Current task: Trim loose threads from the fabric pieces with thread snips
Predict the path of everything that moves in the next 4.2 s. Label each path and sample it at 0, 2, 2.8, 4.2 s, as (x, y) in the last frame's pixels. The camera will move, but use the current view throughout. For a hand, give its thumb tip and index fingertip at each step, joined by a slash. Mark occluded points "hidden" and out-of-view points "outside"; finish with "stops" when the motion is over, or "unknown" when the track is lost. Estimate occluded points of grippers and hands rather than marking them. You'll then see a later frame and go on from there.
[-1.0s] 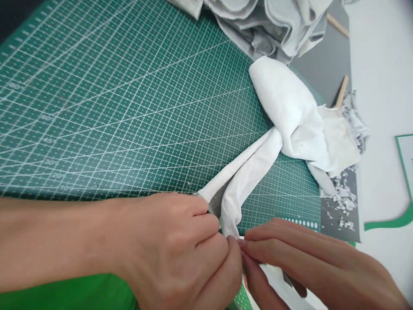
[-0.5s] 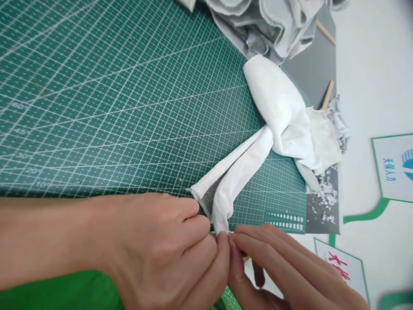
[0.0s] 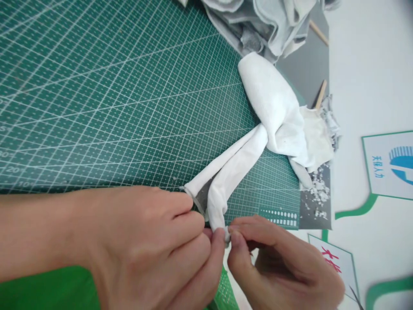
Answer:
white fabric piece: (261, 135) (281, 133) (264, 134) (265, 139)
left hand: (198, 266)/(226, 243) (213, 254)/(230, 239) (208, 256)/(222, 238) (198, 260)/(225, 238)
right hand: (232, 231)/(232, 239) (270, 241)/(276, 242) (232, 241)/(234, 255) (250, 230)/(255, 248)

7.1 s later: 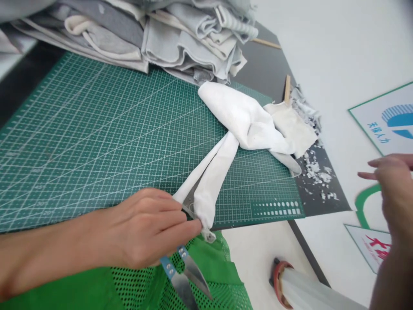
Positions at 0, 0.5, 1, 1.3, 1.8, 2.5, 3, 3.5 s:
white fabric piece: (232, 141) (239, 138) (244, 136) (240, 138) (236, 139) (236, 140) (241, 144) (247, 148)
blue-handled thread snips: (179, 265) (180, 260) (181, 255) (177, 258) (183, 264) (182, 264) (182, 267) (189, 275)

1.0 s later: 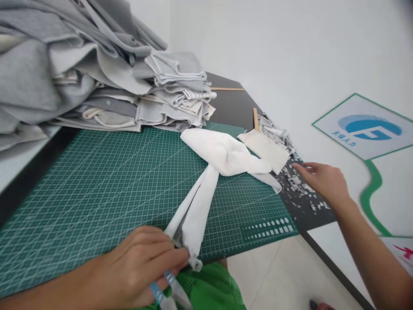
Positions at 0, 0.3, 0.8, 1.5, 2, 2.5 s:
white fabric piece: (212, 171) (210, 173) (204, 175) (205, 177) (211, 177) (216, 180)
blue-handled thread snips: (166, 291) (164, 297) (167, 301) (168, 302) (169, 309) outside
left hand: (169, 262)/(186, 260) (165, 262)/(184, 258) (174, 261)/(183, 257) (176, 261)/(186, 257) (180, 265)/(187, 256) (184, 272)/(193, 262)
right hand: (297, 168)/(300, 169) (277, 187)/(273, 178) (196, 254)/(187, 248) (224, 248)/(221, 262) (206, 269)/(207, 282) (190, 302)/outside

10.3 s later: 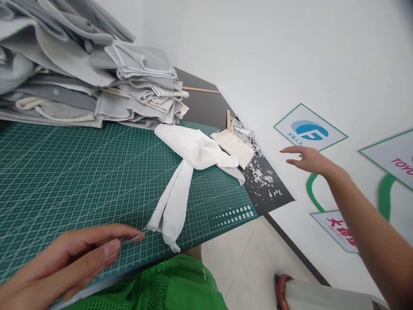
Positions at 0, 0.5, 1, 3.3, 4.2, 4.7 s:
blue-handled thread snips: hidden hidden (88, 241) outside outside (142, 278)
right hand: (287, 157)/(283, 152) (280, 157)/(273, 155) (229, 203)/(221, 196) (173, 225)/(167, 225) (177, 230)/(169, 225) (169, 232)/(159, 232)

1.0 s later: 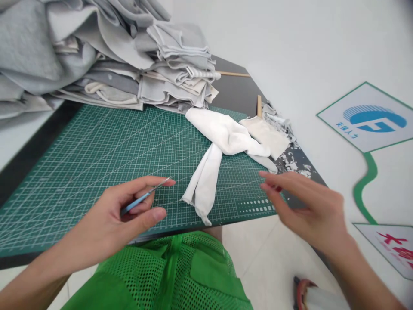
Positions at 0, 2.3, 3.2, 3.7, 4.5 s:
blue-handled thread snips: (142, 199) (196, 266) (182, 265) (183, 238) (177, 235)
left hand: (164, 203)/(167, 182) (192, 236)/(207, 224) (186, 231)/(199, 224) (180, 221)/(189, 207) (177, 218)/(188, 211)
right hand: (268, 187)/(262, 177) (205, 201)/(200, 200) (210, 206)/(204, 199) (203, 206)/(195, 203) (207, 205)/(200, 202)

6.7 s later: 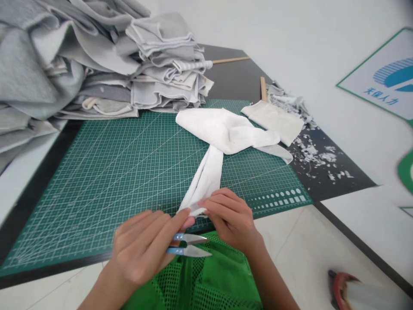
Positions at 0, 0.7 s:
blue-handled thread snips: (183, 245) (162, 239)
left hand: (183, 220)/(187, 211) (161, 209)/(166, 207)
right hand: (209, 209)/(199, 208) (233, 200)/(226, 196)

